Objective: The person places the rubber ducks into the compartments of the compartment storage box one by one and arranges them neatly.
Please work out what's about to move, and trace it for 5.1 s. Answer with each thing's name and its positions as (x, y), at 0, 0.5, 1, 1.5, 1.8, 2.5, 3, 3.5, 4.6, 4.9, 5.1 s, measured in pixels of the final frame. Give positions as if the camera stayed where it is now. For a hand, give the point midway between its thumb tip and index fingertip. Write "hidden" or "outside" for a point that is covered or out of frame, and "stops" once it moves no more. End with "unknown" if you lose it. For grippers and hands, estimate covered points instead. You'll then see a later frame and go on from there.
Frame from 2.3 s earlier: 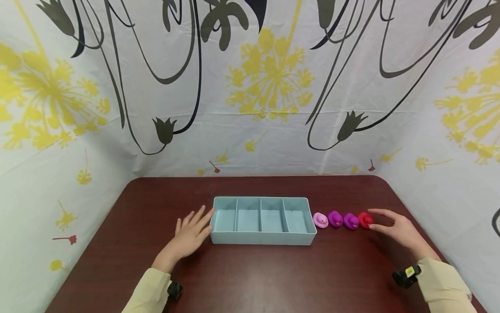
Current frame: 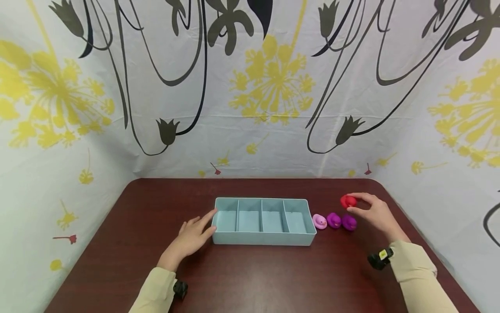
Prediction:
red rubber duck: (348, 202) (340, 201) (330, 203) (320, 203) (314, 204) (298, 203) (288, 204) (275, 202) (243, 205) (235, 207) (232, 207)
right hand: (353, 202) (344, 201) (335, 203) (324, 204) (318, 203) (302, 203) (291, 204) (279, 204) (246, 206) (239, 208) (235, 209)

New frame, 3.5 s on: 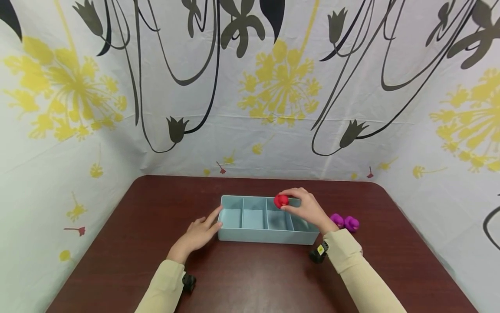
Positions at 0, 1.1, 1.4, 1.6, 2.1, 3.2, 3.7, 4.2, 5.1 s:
red rubber duck: (281, 201) (250, 202) (242, 204) (239, 204) (233, 209) (230, 215) stops
right hand: (284, 202) (253, 203) (246, 205) (241, 206) (235, 211) (235, 216) (234, 215) (242, 205) (274, 198)

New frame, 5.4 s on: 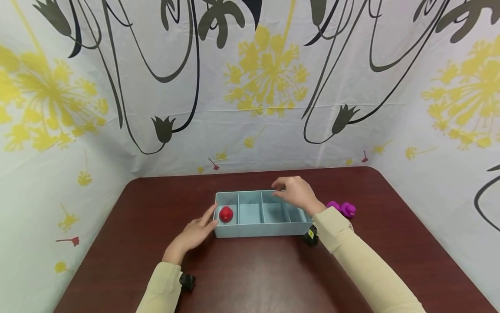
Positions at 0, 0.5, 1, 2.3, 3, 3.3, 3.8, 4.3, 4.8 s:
right hand: (277, 193) (292, 191) (307, 193) (347, 203) (353, 209) (353, 210) (354, 209) (357, 206) (355, 202)

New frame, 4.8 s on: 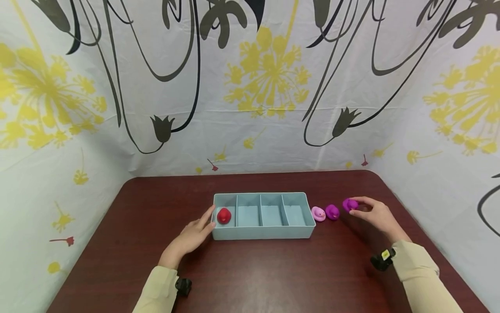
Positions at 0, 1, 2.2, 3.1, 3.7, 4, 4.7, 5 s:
purple rubber duck: (350, 204) (332, 197) (303, 201) (274, 202) (255, 204) (250, 208) (247, 214) (247, 214)
right hand: (355, 206) (338, 198) (307, 201) (278, 203) (259, 207) (254, 210) (252, 215) (252, 216)

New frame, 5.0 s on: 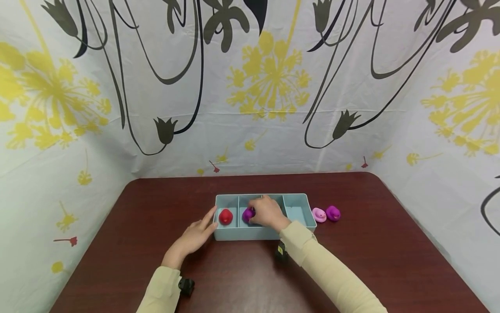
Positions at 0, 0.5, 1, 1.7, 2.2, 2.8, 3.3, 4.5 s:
right hand: (253, 216) (253, 217) (254, 210) (265, 203) (277, 203) (289, 203) (303, 204) (339, 208)

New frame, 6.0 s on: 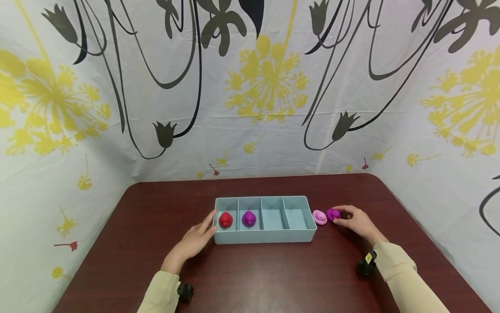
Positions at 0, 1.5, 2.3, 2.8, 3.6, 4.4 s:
purple rubber duck: (334, 215) (330, 203) (315, 204) (307, 205) (293, 208) (276, 213)
right hand: (337, 215) (334, 204) (320, 204) (312, 205) (297, 209) (280, 215)

